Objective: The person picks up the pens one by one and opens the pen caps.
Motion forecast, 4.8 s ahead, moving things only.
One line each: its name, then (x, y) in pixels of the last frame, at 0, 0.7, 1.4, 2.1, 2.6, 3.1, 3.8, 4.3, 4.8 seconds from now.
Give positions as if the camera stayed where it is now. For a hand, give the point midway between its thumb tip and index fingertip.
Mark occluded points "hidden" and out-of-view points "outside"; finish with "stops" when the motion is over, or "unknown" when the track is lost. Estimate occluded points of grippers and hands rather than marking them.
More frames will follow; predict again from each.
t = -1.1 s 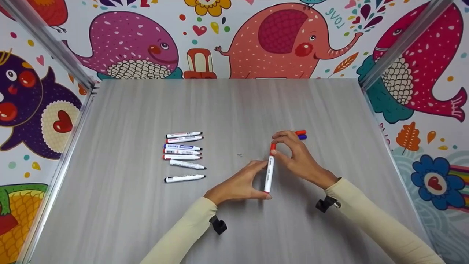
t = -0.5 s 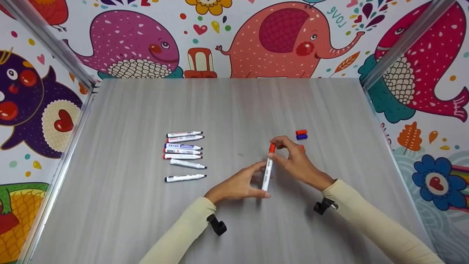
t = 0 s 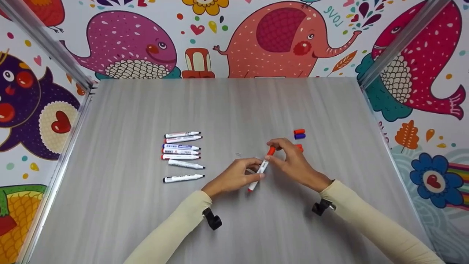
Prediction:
white marker with red tip: (259, 175) (254, 170) (248, 169) (249, 169) stops
red marker cap: (271, 151) (269, 160) (268, 165) (267, 168) (265, 169) stops
left hand: (265, 175) (258, 174) stops
right hand: (266, 156) (261, 164) (261, 170) (259, 175) stops

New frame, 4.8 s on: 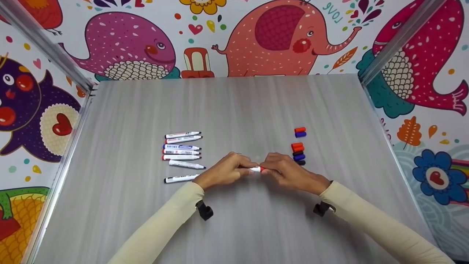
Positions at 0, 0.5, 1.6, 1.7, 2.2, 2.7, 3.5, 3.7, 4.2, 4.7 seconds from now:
white marker with red tip: (253, 169) (241, 162) (226, 157) (223, 156) (204, 153) (195, 152) (185, 144) stops
red marker cap: (264, 169) (279, 156) (282, 154) (284, 153) (293, 148) (297, 145) (300, 142) stops
left hand: (257, 172) (245, 166) (232, 162) (228, 161) (210, 158) (202, 157) (191, 149) stops
right hand: (260, 175) (273, 164) (280, 160) (282, 159) (289, 154) (295, 150) (299, 147) stops

